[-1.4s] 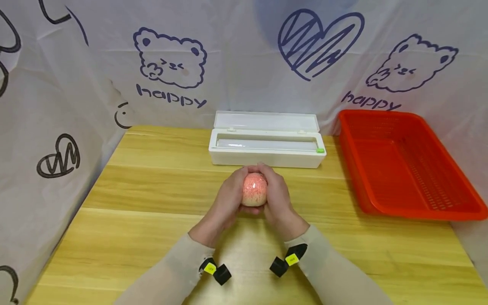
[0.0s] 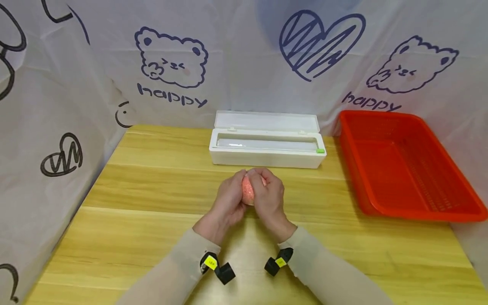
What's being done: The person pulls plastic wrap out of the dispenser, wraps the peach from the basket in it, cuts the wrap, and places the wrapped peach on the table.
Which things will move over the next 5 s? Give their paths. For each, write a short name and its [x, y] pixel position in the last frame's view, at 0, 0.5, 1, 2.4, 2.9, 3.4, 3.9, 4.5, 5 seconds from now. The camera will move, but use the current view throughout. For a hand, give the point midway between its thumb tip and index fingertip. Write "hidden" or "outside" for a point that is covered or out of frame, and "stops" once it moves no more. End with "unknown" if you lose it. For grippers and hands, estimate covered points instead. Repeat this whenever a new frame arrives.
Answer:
left hand: [248, 171] [249, 170] [249, 181] [248, 175] [246, 174] [255, 185] [255, 185] [253, 189] [252, 190]
right hand: [247, 173] [250, 169] [254, 179] [255, 174] [248, 182] [257, 186] [257, 186] [256, 189] [257, 191]

